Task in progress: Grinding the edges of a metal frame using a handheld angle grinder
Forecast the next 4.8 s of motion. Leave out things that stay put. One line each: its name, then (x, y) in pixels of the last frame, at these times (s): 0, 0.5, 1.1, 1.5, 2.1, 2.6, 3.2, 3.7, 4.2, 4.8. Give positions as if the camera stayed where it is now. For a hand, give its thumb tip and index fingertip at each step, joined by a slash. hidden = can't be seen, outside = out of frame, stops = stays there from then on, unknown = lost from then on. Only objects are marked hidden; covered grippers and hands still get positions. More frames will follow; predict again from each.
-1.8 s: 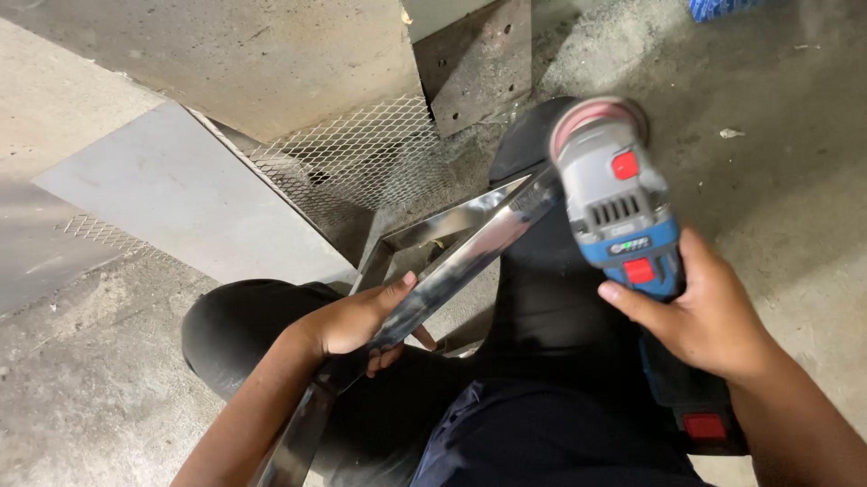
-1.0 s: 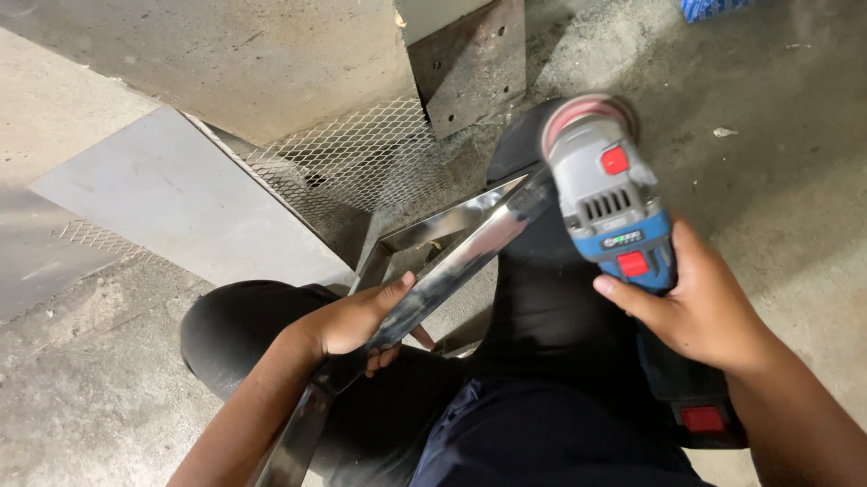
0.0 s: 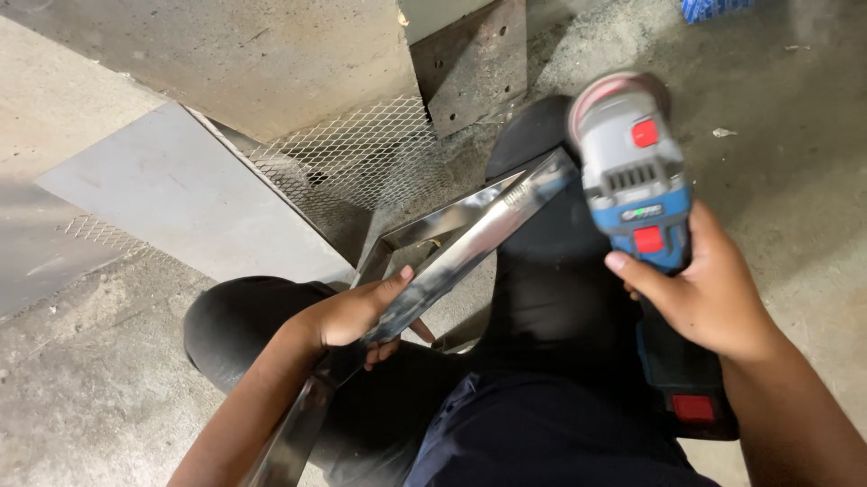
blue and grey cordless angle grinder: (648, 239) (645, 263) (637, 255) (655, 254) (635, 255) (631, 252) (630, 247) (629, 250) (623, 255) (742, 233)
right hand: (620, 265)/(637, 217) (618, 287)/(634, 236) (611, 281)/(627, 233) (625, 278)/(639, 228) (610, 280)/(624, 231) (608, 280)/(621, 227) (610, 275)/(628, 222) (607, 277)/(624, 225) (602, 286)/(617, 230) (705, 274)/(732, 217)

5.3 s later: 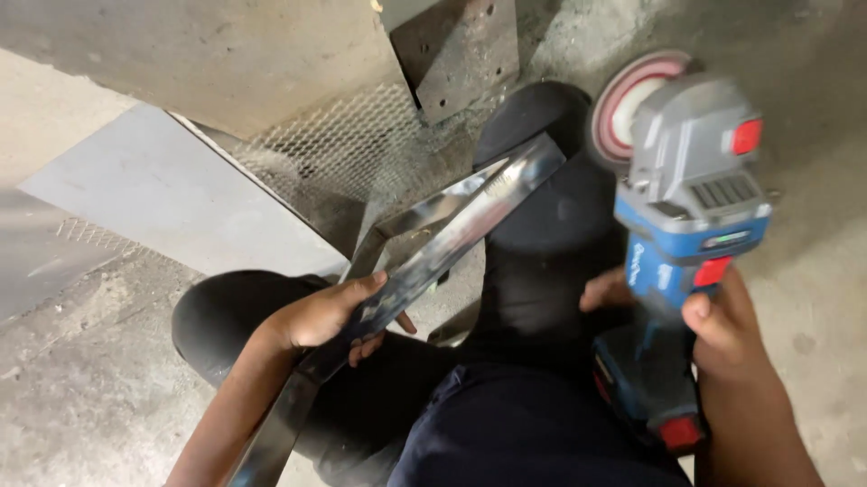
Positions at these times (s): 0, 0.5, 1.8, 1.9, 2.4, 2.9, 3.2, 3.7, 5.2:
blue and grey cordless angle grinder: (681, 260) (633, 262) (612, 258) (600, 264) (626, 252) (634, 247) (617, 262) (605, 268) (617, 254)
right hand: (689, 301)/(638, 236) (632, 288)/(617, 248) (612, 284)/(602, 243) (601, 292)/(591, 250) (628, 273)/(621, 225) (639, 263)/(624, 228) (623, 279)/(609, 226) (615, 278)/(595, 236) (629, 263)/(613, 241)

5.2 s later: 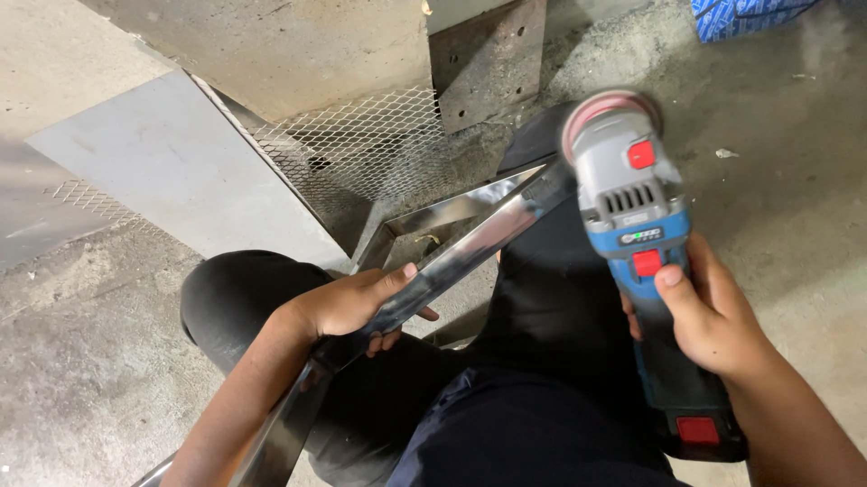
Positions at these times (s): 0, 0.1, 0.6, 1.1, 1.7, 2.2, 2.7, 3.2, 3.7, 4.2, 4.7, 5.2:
blue and grey cordless angle grinder: (646, 262) (655, 257) (646, 268) (633, 274) (679, 258) (645, 272) (660, 264) (654, 265) (640, 273) stops
right hand: (660, 271)/(642, 251) (667, 263)/(649, 232) (659, 275)/(632, 246) (643, 283)/(620, 249) (695, 266)/(665, 249) (654, 280)/(635, 232) (671, 272)/(649, 243) (664, 273)/(645, 240) (653, 279)/(630, 244) (646, 282)/(623, 239) (645, 290)/(632, 229) (650, 286)/(633, 244)

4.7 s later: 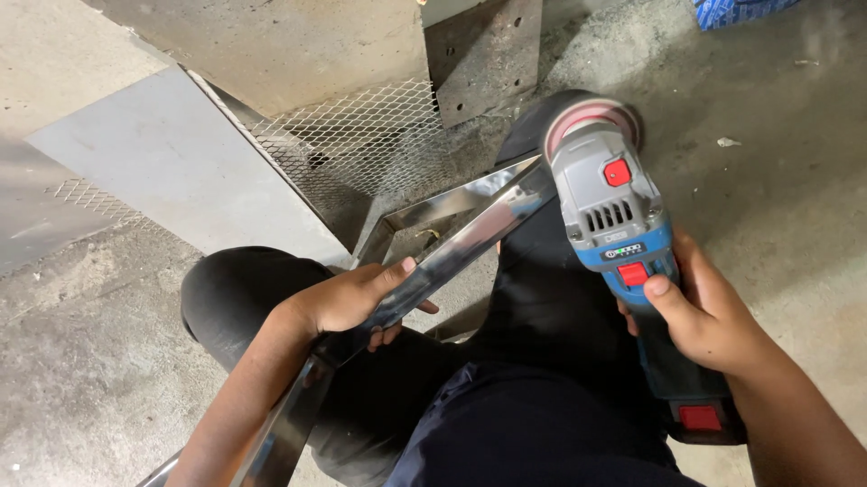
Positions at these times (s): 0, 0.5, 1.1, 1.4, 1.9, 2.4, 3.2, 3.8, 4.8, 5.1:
blue and grey cordless angle grinder: (633, 273) (638, 270) (643, 259) (685, 238) (667, 261) (667, 262) (668, 263) (654, 264) (683, 247) (671, 251)
right hand: (645, 284)/(632, 222) (650, 279)/(633, 237) (659, 263)/(628, 229) (703, 241)/(674, 227) (680, 269)/(661, 249) (679, 269)/(660, 247) (680, 270)/(659, 243) (667, 270)/(637, 240) (702, 249)/(668, 240) (686, 255)/(661, 242)

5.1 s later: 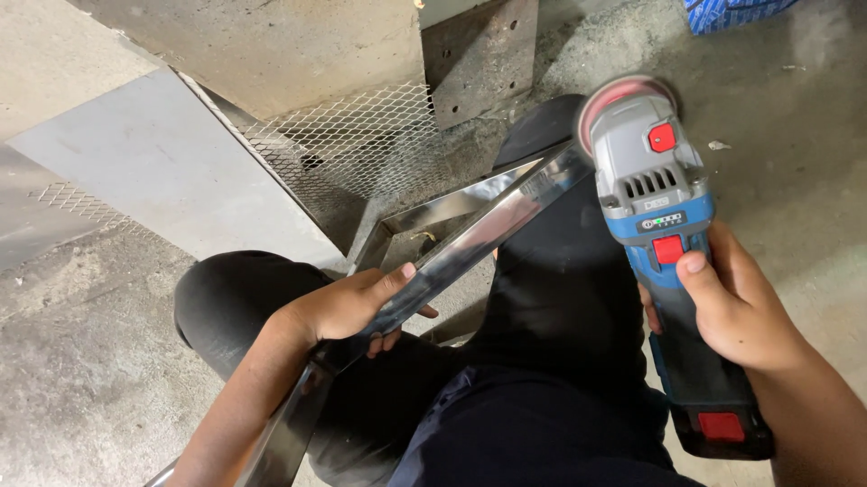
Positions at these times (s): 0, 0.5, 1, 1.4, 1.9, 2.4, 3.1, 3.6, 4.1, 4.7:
blue and grey cordless angle grinder: (667, 252) (668, 247) (669, 248) (684, 241) (670, 251) (662, 248) (635, 260) (663, 246) (679, 249) (676, 265)
right hand: (682, 256)/(657, 242) (682, 251)/(654, 231) (682, 252)/(654, 234) (701, 244)/(671, 231) (684, 255)/(651, 226) (674, 250)/(650, 233) (648, 268)/(629, 217) (676, 250)/(651, 220) (699, 249)/(665, 238) (693, 265)/(659, 252)

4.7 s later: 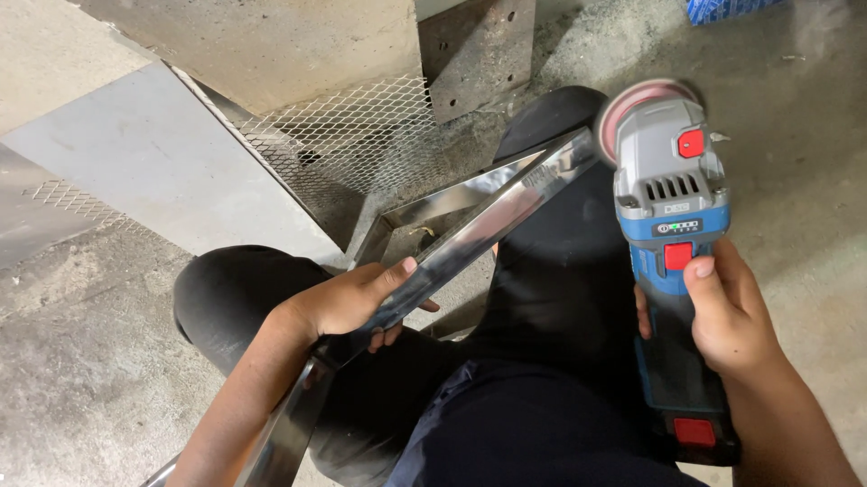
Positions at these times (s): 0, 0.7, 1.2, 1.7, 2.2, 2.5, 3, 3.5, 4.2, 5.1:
blue and grey cordless angle grinder: (676, 258) (668, 265) (685, 259) (667, 267) (671, 254) (674, 248) (696, 265) (685, 248) (657, 255) (642, 266)
right hand: (693, 259)/(659, 246) (684, 267)/(655, 243) (705, 257)/(667, 229) (685, 270)/(650, 239) (691, 253)/(653, 247) (695, 250)/(664, 243) (723, 261)/(674, 255) (707, 239)/(657, 227) (679, 256)/(646, 246) (663, 265)/(625, 256)

